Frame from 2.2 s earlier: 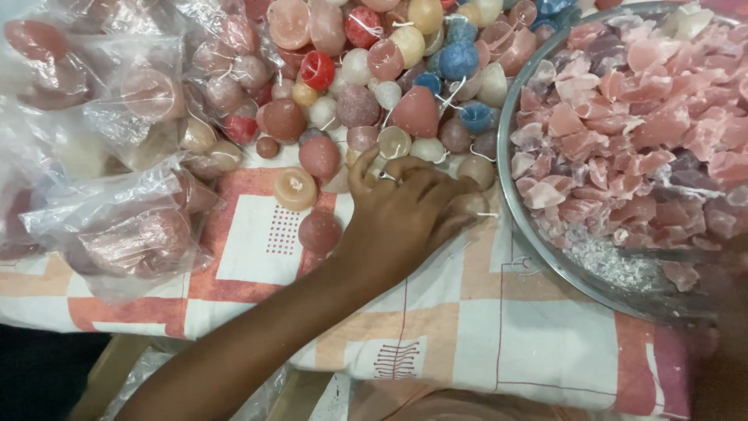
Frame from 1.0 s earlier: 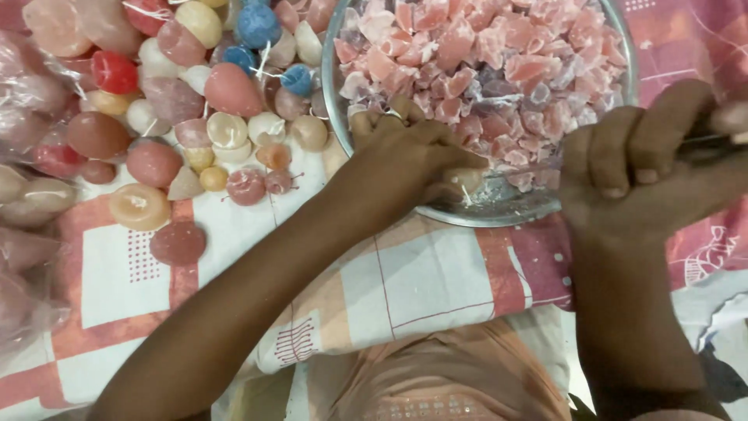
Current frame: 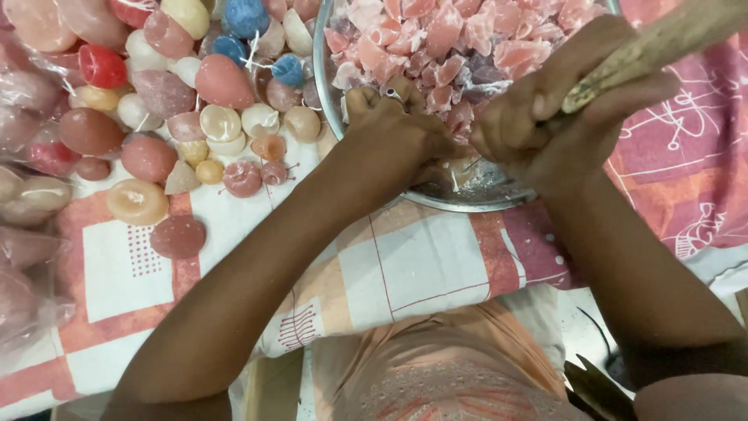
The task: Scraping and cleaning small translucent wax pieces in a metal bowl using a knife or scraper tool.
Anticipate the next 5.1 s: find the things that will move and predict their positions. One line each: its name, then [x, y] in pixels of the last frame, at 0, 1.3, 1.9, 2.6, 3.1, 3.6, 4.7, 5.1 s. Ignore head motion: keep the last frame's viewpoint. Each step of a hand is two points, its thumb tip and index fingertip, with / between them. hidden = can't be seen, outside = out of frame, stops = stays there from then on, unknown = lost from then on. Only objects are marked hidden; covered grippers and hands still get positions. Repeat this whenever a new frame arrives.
small beige wax candle: [450, 172] hidden hidden [456, 170] [451, 159] [463, 157] [464, 156] [464, 163]
knife with wooden handle: [579, 99] [592, 78] [608, 125] [561, 172] [611, 121] [595, 150] [647, 61] [668, 95]
left hand: [438, 181]/[464, 156] [478, 172]/[459, 169] [481, 174]/[464, 172] [461, 191]/[471, 149] [458, 174]/[457, 139] [452, 165]/[473, 135] [479, 165]/[479, 139] [460, 177]/[471, 144]
right hand: [680, 99]/[554, 106] [737, 66]/[567, 94] outside/[574, 144] outside/[701, 159] outside/[709, 145] outside/[728, 174] outside/[642, 59] outside/[666, 85]

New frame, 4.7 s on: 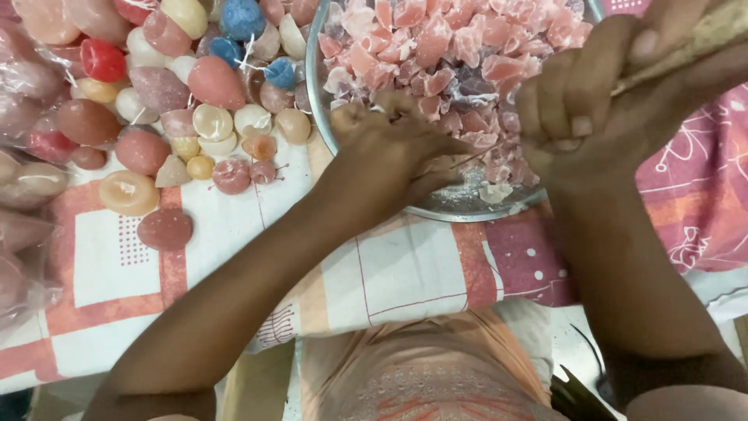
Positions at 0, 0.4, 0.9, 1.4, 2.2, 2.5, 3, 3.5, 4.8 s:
small beige wax candle: [444, 167] [445, 174] hidden hidden hidden hidden hidden hidden [428, 164]
knife with wooden handle: [625, 84] [647, 119] [606, 117] [590, 124] [588, 120] [586, 118] [661, 100] [633, 166] [595, 138]
left hand: [459, 177]/[460, 152] [442, 187]/[454, 156] [471, 179]/[471, 159] [472, 178]/[467, 160] [464, 173]/[454, 160] [463, 173]/[453, 160] [464, 173]/[448, 162] [459, 192]/[453, 172] [425, 196]/[436, 152]
right hand: outside/[619, 82] outside/[644, 109] [744, 114]/[583, 119] [720, 132]/[564, 141] [709, 151]/[559, 143] [708, 139]/[561, 138] outside/[620, 124] outside/[605, 159] [651, 135]/[595, 125]

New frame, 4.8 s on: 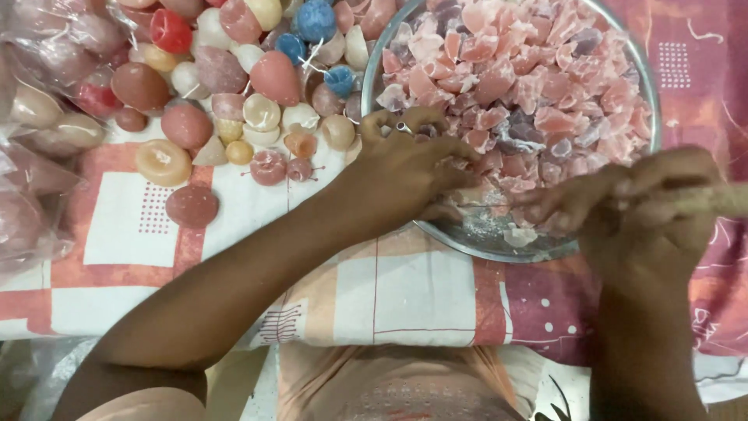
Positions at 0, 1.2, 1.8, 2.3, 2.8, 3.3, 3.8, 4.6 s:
small beige wax candle: [465, 196] [490, 199] [485, 198] [480, 198] [477, 198] [478, 206] [479, 212] [477, 219]
knife with wooden handle: [631, 205] [623, 255] [628, 238] [618, 236] [613, 217] [645, 190] [654, 190] [635, 195]
left hand: [454, 226]/[473, 187] [456, 141]/[468, 111] [476, 221]/[481, 181] [463, 200]/[469, 160] [475, 206]/[486, 177] [501, 210]/[509, 187] [468, 222]/[487, 190] [501, 218]/[500, 201]
right hand: [686, 212]/[633, 193] outside/[686, 279] outside/[705, 241] outside/[681, 255] outside/[707, 214] outside/[663, 187] outside/[676, 187] outside/[658, 186]

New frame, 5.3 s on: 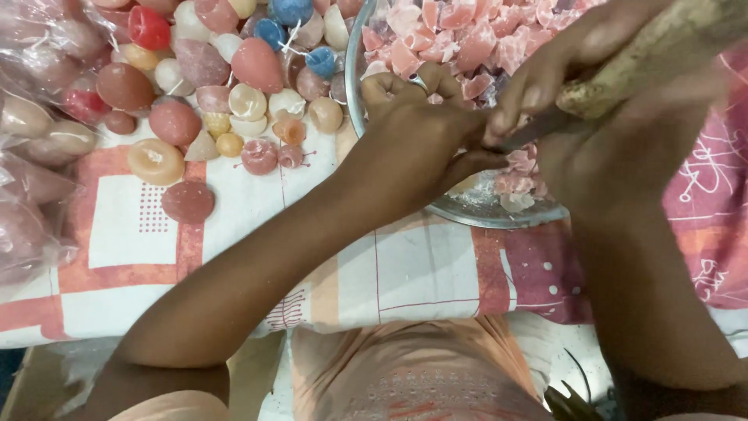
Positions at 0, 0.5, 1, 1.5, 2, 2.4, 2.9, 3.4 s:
small beige wax candle: hidden hidden [467, 147] [478, 150] [473, 160] [487, 156] [486, 152] hidden
knife with wooden handle: [567, 108] [619, 121] [629, 92] [656, 186] [698, 101] [681, 151] [661, 182] [644, 111]
left hand: [504, 169]/[497, 144] [493, 161]/[487, 139] [482, 162]/[484, 132] [465, 174]/[478, 142] [460, 164]/[490, 141] [468, 185]/[486, 146] [484, 156]/[494, 135] [486, 146]/[494, 120]
right hand: [676, 79]/[584, 97] [747, 112]/[640, 94] outside/[639, 75] outside/[718, 172] outside outside outside/[725, 170] outside/[692, 74]

